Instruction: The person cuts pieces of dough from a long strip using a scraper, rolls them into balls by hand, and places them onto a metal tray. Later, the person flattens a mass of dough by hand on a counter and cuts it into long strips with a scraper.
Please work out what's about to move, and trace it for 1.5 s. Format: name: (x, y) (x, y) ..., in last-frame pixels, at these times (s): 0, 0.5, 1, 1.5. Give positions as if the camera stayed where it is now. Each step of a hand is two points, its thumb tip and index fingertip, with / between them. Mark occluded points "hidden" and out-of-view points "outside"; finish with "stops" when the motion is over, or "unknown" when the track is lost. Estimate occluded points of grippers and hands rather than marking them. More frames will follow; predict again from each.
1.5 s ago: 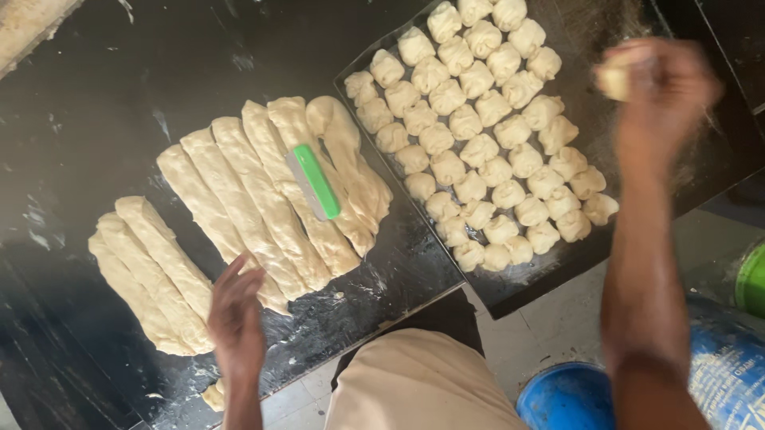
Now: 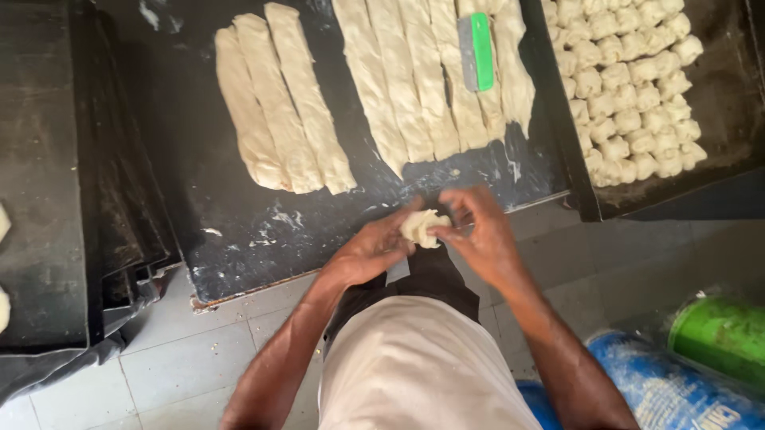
small piece of dough: (424, 227) (404, 226) (422, 190) (531, 154)
left hand: (420, 250)/(423, 210) (409, 236)/(420, 218) (413, 209)/(415, 190) (481, 177)/(489, 176)
right hand: (438, 237)/(440, 212) (420, 239)/(423, 208) (480, 241)/(469, 230) (496, 203)/(498, 177)

